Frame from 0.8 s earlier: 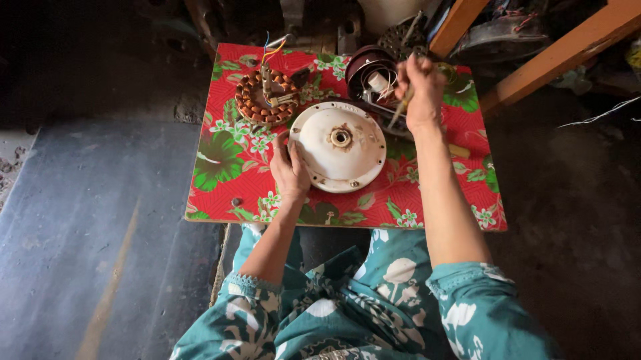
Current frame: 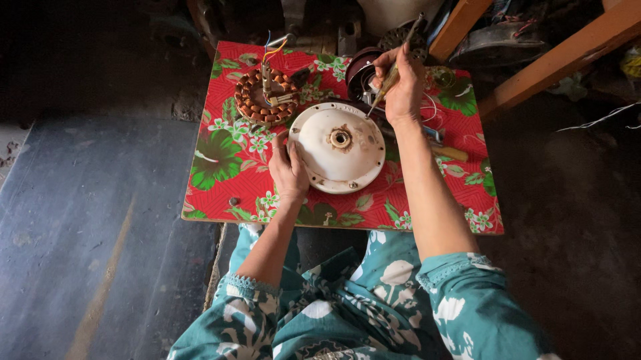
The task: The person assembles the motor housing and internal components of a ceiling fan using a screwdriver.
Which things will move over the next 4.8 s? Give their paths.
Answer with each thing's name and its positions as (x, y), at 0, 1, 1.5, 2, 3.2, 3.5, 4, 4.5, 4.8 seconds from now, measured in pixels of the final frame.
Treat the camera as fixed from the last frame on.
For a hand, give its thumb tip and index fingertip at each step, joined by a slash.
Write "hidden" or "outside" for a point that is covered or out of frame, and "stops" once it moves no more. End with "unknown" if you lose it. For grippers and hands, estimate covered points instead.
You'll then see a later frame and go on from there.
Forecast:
long screwdriver: (393, 72) (391, 67) (390, 64) (390, 63) (385, 64) (370, 81) (389, 67) (377, 64) (379, 63)
left hand: (292, 143)/(288, 132) (291, 141)/(287, 130) (290, 142)/(287, 132) (290, 141)/(286, 132) (303, 165)/(295, 134) (342, 186)/(322, 161) (332, 144)/(274, 130) (319, 152)/(282, 120) (323, 153)/(283, 127)
right hand: (410, 47)/(389, 63) (377, 74)/(384, 70) (372, 83)/(377, 65) (374, 69)/(384, 65) (370, 67)/(383, 66) (359, 78)/(369, 81) (372, 78)/(385, 68) (370, 71)/(373, 63) (365, 74)/(369, 64)

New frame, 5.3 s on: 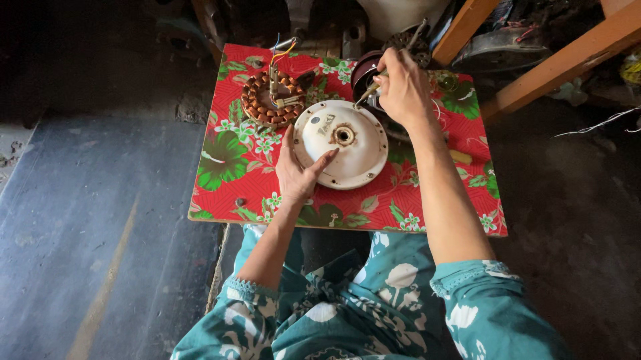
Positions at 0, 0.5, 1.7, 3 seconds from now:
long screwdriver: (388, 66) (389, 65) (371, 75) (385, 74)
right hand: (382, 76)/(385, 68) (385, 82)/(384, 69) (374, 31)/(372, 62) (403, 55)/(388, 74)

